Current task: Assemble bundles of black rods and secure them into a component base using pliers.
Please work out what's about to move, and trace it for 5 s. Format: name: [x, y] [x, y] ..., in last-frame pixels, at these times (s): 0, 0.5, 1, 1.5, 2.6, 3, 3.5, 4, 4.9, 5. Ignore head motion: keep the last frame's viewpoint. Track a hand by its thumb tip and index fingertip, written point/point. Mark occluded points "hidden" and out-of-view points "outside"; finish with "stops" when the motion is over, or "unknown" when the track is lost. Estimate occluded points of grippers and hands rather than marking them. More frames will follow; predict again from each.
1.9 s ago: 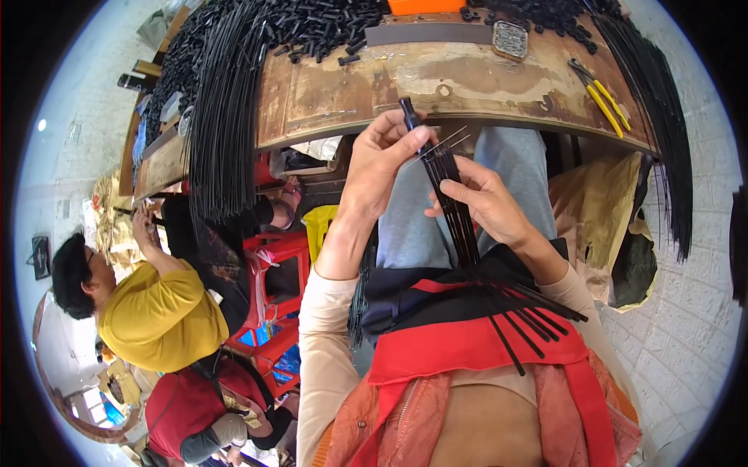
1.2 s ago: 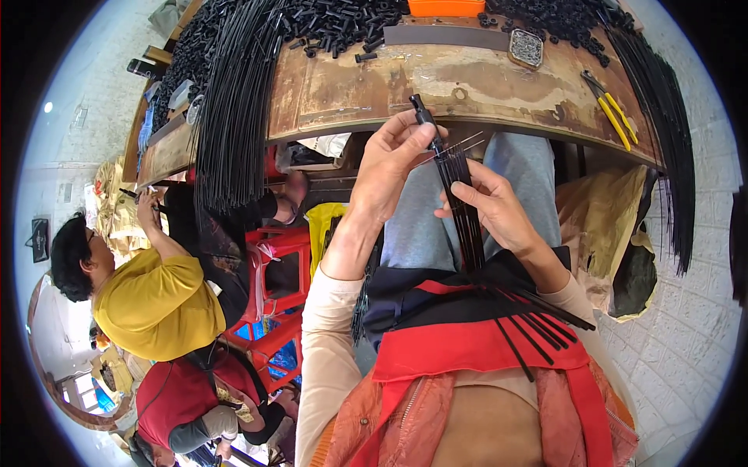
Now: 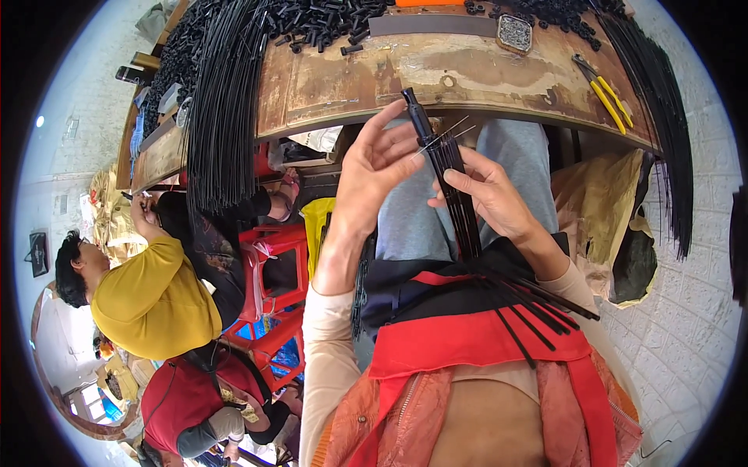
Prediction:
black rod bundle with plastic hub: [458, 210] [456, 208] [446, 187] [420, 173] [419, 162] [416, 163] [420, 167] [404, 159] [403, 151] [403, 150]
left hand: [423, 150]/[402, 105] [418, 153]/[392, 107] [420, 157]/[415, 129] [407, 163]/[397, 128] [408, 156]/[407, 118] [407, 158]/[407, 126] [397, 131]/[412, 113] [432, 151]/[415, 138] [437, 139]/[428, 126] [437, 140]/[428, 127]
right hand: [449, 173]/[433, 157] [445, 176]/[427, 160] [443, 168]/[427, 151] [437, 177]/[432, 162] [435, 168]/[433, 161] [438, 168]/[432, 163] [445, 173]/[437, 163] [432, 168]/[428, 155] [431, 161]/[431, 151] [434, 159]/[433, 150]

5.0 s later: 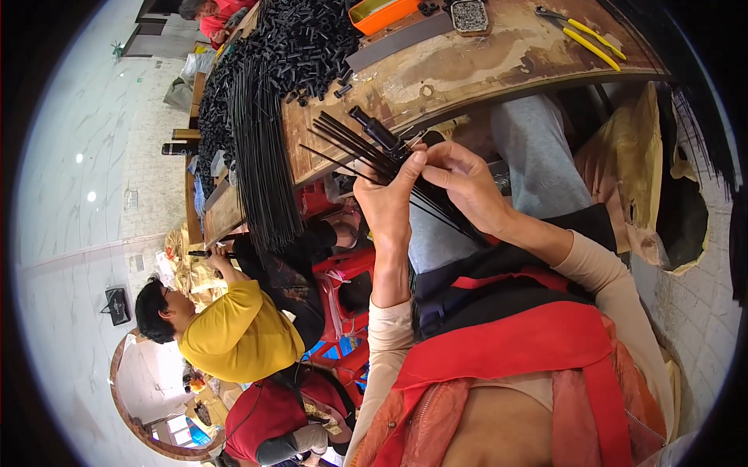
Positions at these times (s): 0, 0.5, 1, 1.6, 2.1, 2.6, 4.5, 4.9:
black rod bundle with plastic hub: [395, 170] [394, 173] [397, 183] [427, 189] [433, 165] [443, 172] [437, 162] [429, 166]
yellow-handled pliers: [581, 35] [581, 35] [581, 35] [581, 35] [568, 86] [515, 177] [511, 187] [491, 175]
left hand: [418, 153]/[410, 143] [419, 157]/[419, 148] [420, 172]/[431, 165] [455, 197]/[456, 181] [472, 167]/[474, 160] [473, 179]/[483, 159] [460, 169]/[477, 145] [451, 169]/[459, 180]
right hand: [426, 169]/[423, 161] [429, 171]/[425, 169] [429, 177]/[405, 182] [560, 79]/[562, 60] [562, 91]/[550, 96] [529, 192]/[505, 167] [534, 196]/[512, 163] [508, 183]/[520, 193]

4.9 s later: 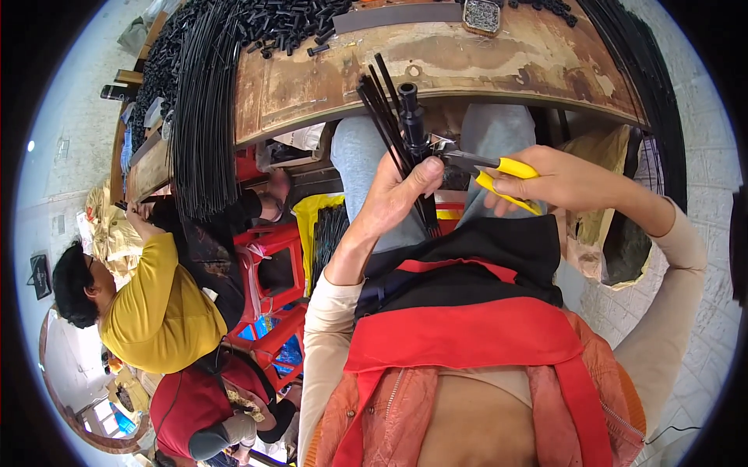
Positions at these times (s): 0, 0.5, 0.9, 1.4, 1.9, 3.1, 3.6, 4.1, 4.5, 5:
black rod bundle with plastic hub: [409, 149] [412, 145] [421, 145] [403, 145] [406, 149] [410, 149] [408, 152] [400, 155] [400, 161] [401, 169]
yellow-handled pliers: [491, 175] [493, 168] [508, 178] [488, 161] [487, 135] [492, 186] [493, 179] [489, 167] [480, 183] [484, 197]
left hand: [436, 158]/[436, 170] [436, 157]/[432, 174] [449, 155]/[442, 173] [433, 141]/[429, 141] [438, 153]/[429, 165] [443, 166]/[452, 141] [450, 168]/[456, 146] [439, 168]/[444, 146] [436, 174]/[431, 156] [438, 182]/[428, 165]
right hand: [494, 185]/[494, 195] [487, 187]/[504, 201] [499, 184]/[514, 202] [494, 181]/[475, 148] [513, 143]/[472, 107] [503, 216]/[491, 174] [507, 210]/[497, 177] [501, 193]/[493, 161] [479, 200]/[488, 196] [486, 202]/[490, 228]

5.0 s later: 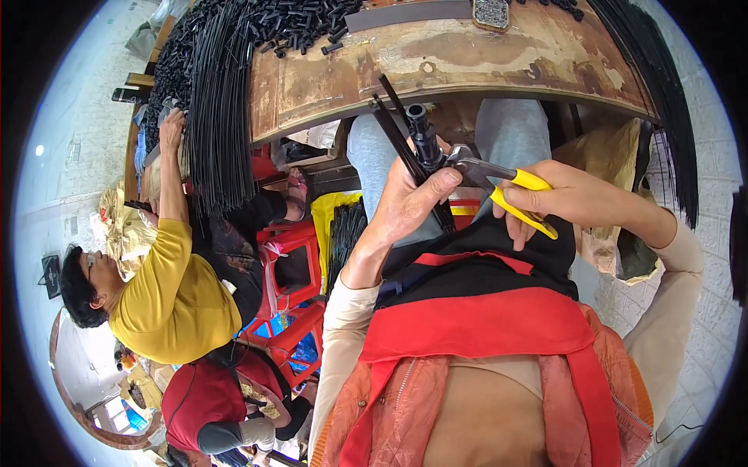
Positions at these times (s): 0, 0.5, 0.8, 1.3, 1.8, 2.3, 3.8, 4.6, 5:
black rod bundle with plastic hub: [421, 161] [413, 130] [428, 105] [430, 122] [415, 158] [426, 158] [426, 151] [433, 145] [245, 162]
yellow-handled pliers: [503, 187] [503, 104] [485, 18] outside [505, 27] [509, 129] [505, 166] [508, 142] [530, 55]
left hand: [457, 173]/[447, 157] [437, 126]/[437, 103] [440, 104]/[453, 93] [442, 119]/[457, 104] [422, 144]/[448, 141] [403, 148]/[459, 130] [406, 135]/[456, 142] [417, 120]/[458, 125] [133, 189]/[170, 131]
right hand: [504, 191]/[508, 218] [509, 112]/[512, 104] [507, 20]/[498, 11] outside/[496, 1] [484, 37]/[479, 45] [467, 154]/[466, 151] [506, 175]/[510, 178] [510, 157]/[502, 135] [499, 130]/[494, 107]

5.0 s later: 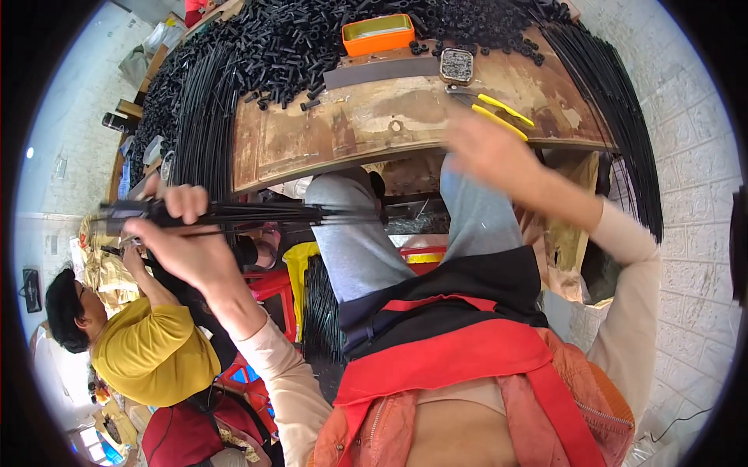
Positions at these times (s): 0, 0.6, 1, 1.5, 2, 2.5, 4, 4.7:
black rod bundle with plastic hub: [228, 216] [520, 192] [433, 232] [443, 231] [442, 228] [450, 217] [417, 199] [448, 226]
small black plastic ring cap: hidden hidden hidden hidden hidden hidden [413, 133] [469, 149]
left hand: [127, 229]/[162, 179] [393, 186]/[427, 182] [417, 193]/[440, 188] [441, 205]/[438, 195] [439, 203]/[442, 195] [450, 222]/[455, 210] [424, 186]/[433, 152] [464, 207]/[475, 162]
right hand: [458, 182]/[452, 161] [622, 202]/[638, 181] [434, 226]/[437, 209] [447, 210]/[457, 199] [454, 217]/[461, 196] [472, 205]/[482, 183] [422, 134]/[412, 122] [488, 155]/[468, 137]

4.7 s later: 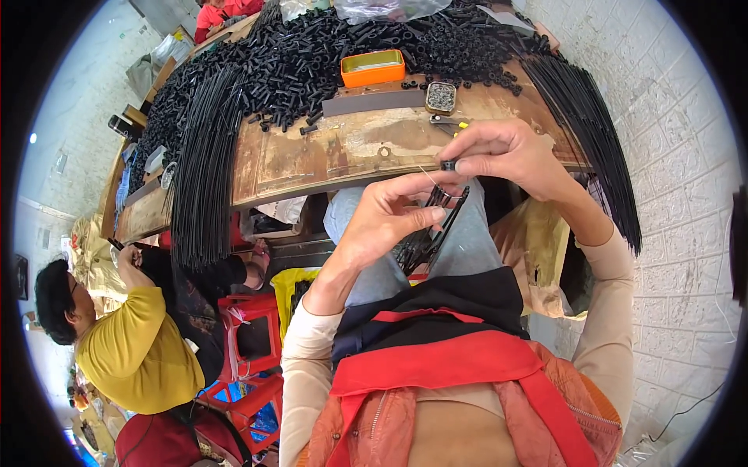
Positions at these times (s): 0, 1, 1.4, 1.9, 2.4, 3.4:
black rod bundle with plastic hub: [430, 233] [430, 226] [439, 225] [439, 231] [389, 217] [376, 214]
small black plastic ring cap: [449, 166] [448, 169] [462, 173] [460, 182] [361, 166] [347, 163]
left hand: [444, 216]/[454, 178] [447, 201]/[445, 185] [445, 193]/[450, 181] [442, 192]/[447, 184] [380, 186]/[352, 161] [362, 176]/[358, 155]
right hand: [464, 170]/[448, 155] [463, 174]/[460, 164] [471, 190]/[475, 170] [468, 196]/[467, 174] [399, 220]/[391, 209] [381, 222]/[382, 222]

